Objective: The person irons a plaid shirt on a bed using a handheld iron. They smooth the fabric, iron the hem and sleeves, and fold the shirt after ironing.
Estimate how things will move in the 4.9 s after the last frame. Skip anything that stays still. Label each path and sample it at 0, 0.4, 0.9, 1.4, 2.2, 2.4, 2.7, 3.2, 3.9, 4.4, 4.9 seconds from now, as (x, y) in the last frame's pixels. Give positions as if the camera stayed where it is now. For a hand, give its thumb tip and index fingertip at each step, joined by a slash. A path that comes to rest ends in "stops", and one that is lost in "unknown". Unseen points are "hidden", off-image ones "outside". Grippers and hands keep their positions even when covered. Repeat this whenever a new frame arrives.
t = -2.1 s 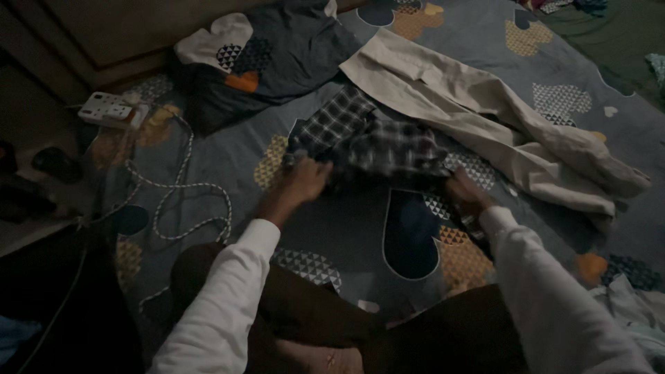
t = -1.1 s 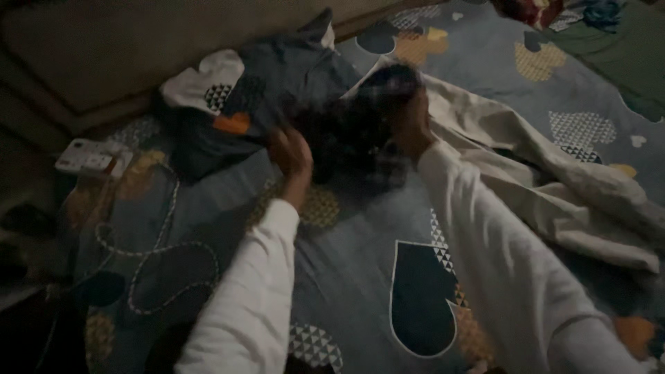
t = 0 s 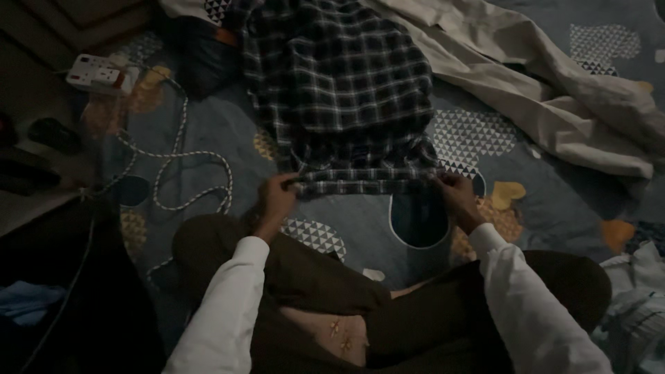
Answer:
dark plaid shirt: (343, 93) (337, 98) (338, 115) stops
left hand: (297, 183)/(297, 176) (296, 192)/(291, 175) (374, 216)/(369, 183) (330, 206)/(295, 186) (317, 204)/(286, 176) (292, 192)/(258, 163) (197, 172)/(151, 147) (46, 195)/outside (33, 151)/(21, 147) (31, 147)/(21, 148) (32, 144)/(22, 150)
right hand: (436, 176)/(434, 182) (432, 186)/(447, 183) (377, 212)/(380, 184) (395, 207)/(404, 182) (364, 215)/(373, 188) (330, 206)/(335, 179) (235, 183)/(231, 151) (45, 193)/(46, 160) (32, 184)/(43, 160) (32, 180)/(48, 162) (38, 179)/(50, 163)

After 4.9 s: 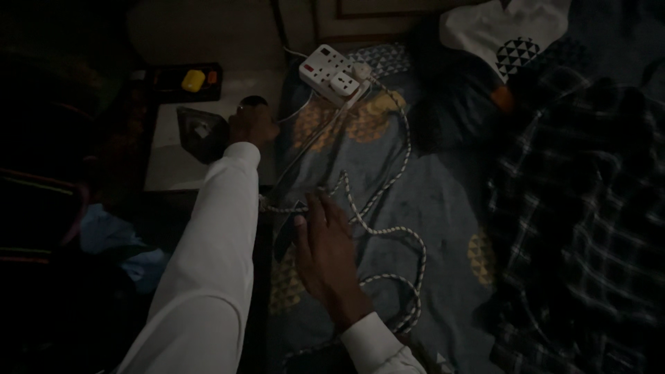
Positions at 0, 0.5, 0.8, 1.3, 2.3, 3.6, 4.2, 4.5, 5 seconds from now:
left hand: (273, 126)/(263, 127) (271, 113)/(263, 109) (320, 117)/(309, 117) (618, 362)/(584, 346) outside (267, 133)/(268, 133) (273, 120)/(261, 114) (269, 113)/(259, 108) (516, 312)/(509, 304)
right hand: (302, 218)/(311, 193) (307, 228)/(315, 204) (328, 249)/(330, 227) outside outside (392, 296)/(398, 277) (396, 285)/(397, 273) (395, 287)/(398, 276) (428, 350)/(434, 340)

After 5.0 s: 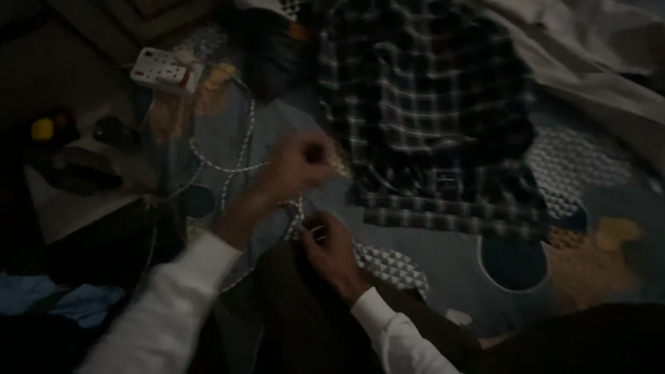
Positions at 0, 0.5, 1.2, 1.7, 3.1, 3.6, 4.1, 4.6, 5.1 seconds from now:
corded clothes iron: (71, 172) (71, 172) (71, 172) (71, 172) (50, 163) (52, 162) (49, 177) (51, 199) (345, 109)
left hand: (329, 165)/(325, 163) (464, 213)/(459, 206) (492, 229)/(483, 209) (412, 191)/(408, 174) (72, 161)/(61, 167) (66, 149)/(65, 165) (45, 160)/(39, 174) (57, 148)/(62, 164) (364, 93)/(359, 115)
right hand: (301, 228)/(308, 221) (325, 238)/(330, 233) (345, 226)/(346, 221) (325, 220)/(331, 207) (130, 203)/(126, 164) (125, 196)/(134, 165) (133, 198)/(143, 179) (171, 217)/(169, 199) (374, 160)/(377, 132)

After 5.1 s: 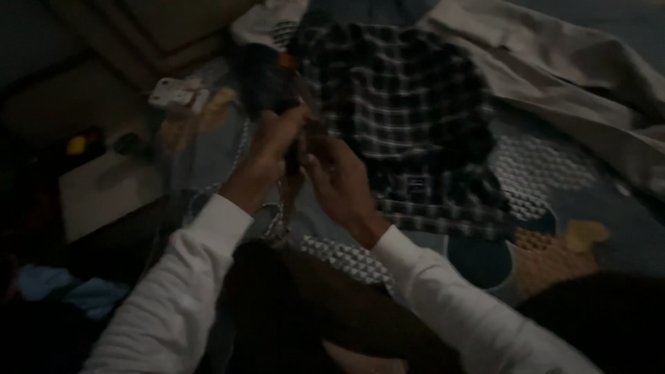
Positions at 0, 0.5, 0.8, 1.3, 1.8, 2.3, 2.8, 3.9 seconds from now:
corded clothes iron: (289, 119) (418, 192) (419, 198) (422, 213) (433, 220) (479, 229) (457, 208) (440, 223)
left hand: (307, 108)/(305, 125) (429, 160)/(422, 173) (436, 170)/(431, 177) (381, 191)/(376, 183) (357, 230)/(350, 198) (380, 231)/(357, 238) (352, 243)/(354, 212) (355, 241)/(352, 214)
right hand: (307, 158)/(313, 138) (418, 192)/(421, 176) (415, 193)/(410, 189) (418, 190)/(412, 199) (426, 195)/(429, 212) (478, 197)/(481, 213) (461, 185)/(459, 195) (432, 199)/(437, 211)

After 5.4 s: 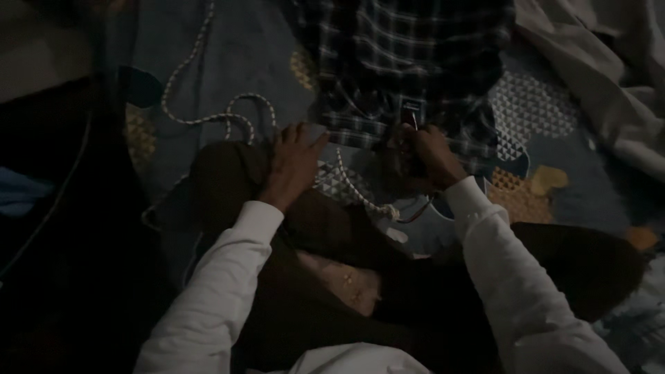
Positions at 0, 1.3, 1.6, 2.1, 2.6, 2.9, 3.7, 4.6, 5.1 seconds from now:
corded clothes iron: (409, 156) (386, 159) (403, 157) (489, 176) (490, 174) (424, 133) (366, 115) (438, 150) (512, 173)
left hand: (308, 164)/(325, 131) (338, 159)/(339, 131) (326, 162)/(339, 132) (326, 164)/(333, 132) (321, 166)/(329, 133) (327, 172)/(325, 133) (290, 135)/(291, 123) (311, 149)/(334, 139) (310, 155)/(337, 138)
right hand: (407, 125)/(404, 139) (382, 123)/(384, 141) (399, 127)/(396, 144) (487, 142)/(483, 163) (506, 142)/(509, 158) (449, 108)/(446, 116) (396, 98)/(389, 100) (476, 141)/(465, 143) (535, 155)/(528, 162)

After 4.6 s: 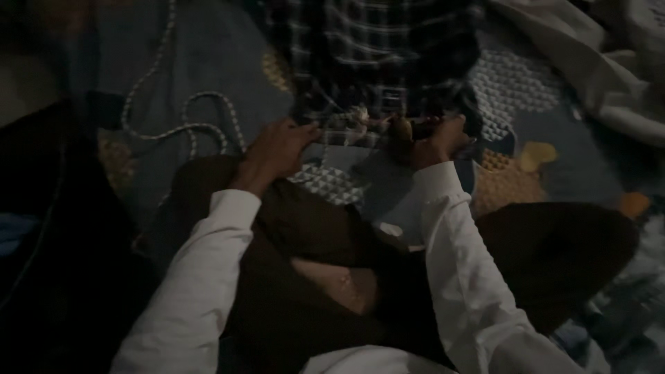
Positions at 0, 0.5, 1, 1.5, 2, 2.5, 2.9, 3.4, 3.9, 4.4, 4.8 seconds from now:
corded clothes iron: (424, 135) (499, 150) (511, 153) (420, 142) (399, 143) (450, 155) (473, 153) (467, 120) (371, 98) (366, 102) (383, 114)
left hand: (295, 147)/(317, 134) (294, 154)/(320, 133) (335, 149)/(338, 130) (322, 144)/(328, 130) (314, 147)/(323, 128) (320, 142)/(326, 127) (318, 144)/(324, 128) (307, 155)/(289, 149) (294, 110)/(292, 109) (302, 117)/(300, 112) (297, 127)/(300, 113)
right hand: (460, 122)/(449, 124) (519, 130)/(514, 137) (539, 134)/(532, 144) (426, 113)/(427, 120) (399, 119)/(395, 125) (450, 137)/(449, 135) (482, 127)/(489, 130) (490, 91)/(499, 113) (398, 81)/(391, 85) (383, 84)/(380, 86) (407, 96)/(401, 99)

